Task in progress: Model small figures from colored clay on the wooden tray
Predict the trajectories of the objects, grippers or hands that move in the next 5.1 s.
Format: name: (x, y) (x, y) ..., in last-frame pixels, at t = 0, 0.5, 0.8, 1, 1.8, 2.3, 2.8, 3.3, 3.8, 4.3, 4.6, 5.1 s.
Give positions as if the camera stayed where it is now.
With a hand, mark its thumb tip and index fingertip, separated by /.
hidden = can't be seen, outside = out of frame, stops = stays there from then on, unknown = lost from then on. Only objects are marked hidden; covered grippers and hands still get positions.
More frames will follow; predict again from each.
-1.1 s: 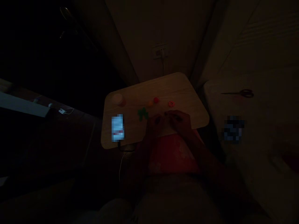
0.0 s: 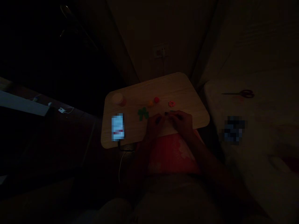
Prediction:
left hand: (165, 117)/(163, 123) (165, 117)/(163, 123) (165, 117)/(163, 122) (165, 117)/(163, 123) (164, 117)/(165, 118) (164, 116)/(165, 117) (159, 114)/(163, 116) (163, 117)/(164, 116) (162, 117)/(164, 117) (168, 119)/(168, 115) (167, 118)/(166, 117) (164, 117)/(164, 116)

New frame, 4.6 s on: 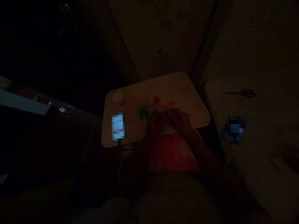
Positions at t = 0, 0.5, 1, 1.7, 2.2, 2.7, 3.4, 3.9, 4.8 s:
left hand: (168, 117)/(167, 117) (165, 116)/(164, 115) (160, 113)/(163, 116) (163, 116)/(165, 116) (163, 115)/(164, 114) (165, 117)/(165, 116) stops
right hand: (169, 116)/(167, 112) (175, 111)/(173, 111) (168, 114)/(165, 110) (168, 115)/(166, 113) (169, 114)/(169, 112) (169, 114)/(169, 112) (169, 115)/(168, 112) (169, 117)/(167, 114) (167, 118)/(167, 116)

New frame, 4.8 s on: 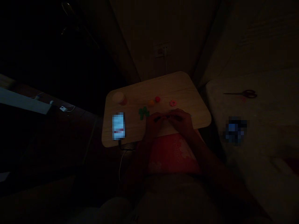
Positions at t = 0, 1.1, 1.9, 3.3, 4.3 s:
left hand: (166, 117)/(166, 118) (165, 115)/(164, 114) (167, 116)/(162, 124) (165, 117)/(165, 118) (166, 117)/(165, 118)
right hand: (167, 118)/(167, 116) (166, 119)/(164, 112) (167, 121)/(165, 122) (172, 115)/(167, 114) (171, 114)/(170, 117)

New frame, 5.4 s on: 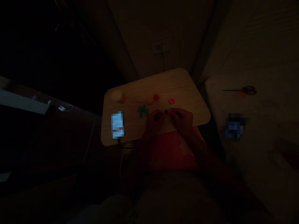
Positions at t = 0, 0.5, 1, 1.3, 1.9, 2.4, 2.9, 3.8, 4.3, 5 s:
left hand: (165, 115)/(164, 116) (164, 114)/(163, 114) (163, 114)/(162, 113) (162, 114)/(162, 112) (167, 114)/(164, 108) (166, 114)/(165, 112) (165, 113)/(164, 111) stops

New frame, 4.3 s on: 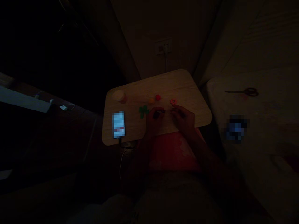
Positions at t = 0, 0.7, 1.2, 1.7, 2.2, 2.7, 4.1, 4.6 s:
left hand: (163, 113)/(163, 110) (164, 114)/(164, 110) (163, 114)/(164, 110) (164, 114)/(165, 110) (167, 115)/(165, 113) (167, 115)/(166, 115) (162, 111)/(159, 108) (166, 113)/(164, 119)
right hand: (173, 112)/(171, 108) (176, 111)/(173, 113) (175, 111)/(172, 110) (174, 111)/(171, 111) (170, 115)/(170, 114) (171, 114)/(171, 113) (168, 114)/(168, 110) (166, 119)/(164, 114)

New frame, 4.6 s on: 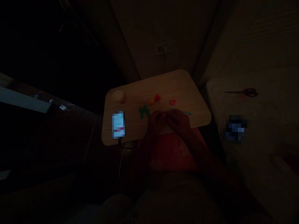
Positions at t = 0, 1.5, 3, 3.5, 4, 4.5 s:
right hand: (166, 119)/(163, 114) (166, 120)/(164, 118) (172, 113)/(169, 112) (169, 115)/(173, 119) (173, 113)/(169, 111) (171, 113)/(175, 118)

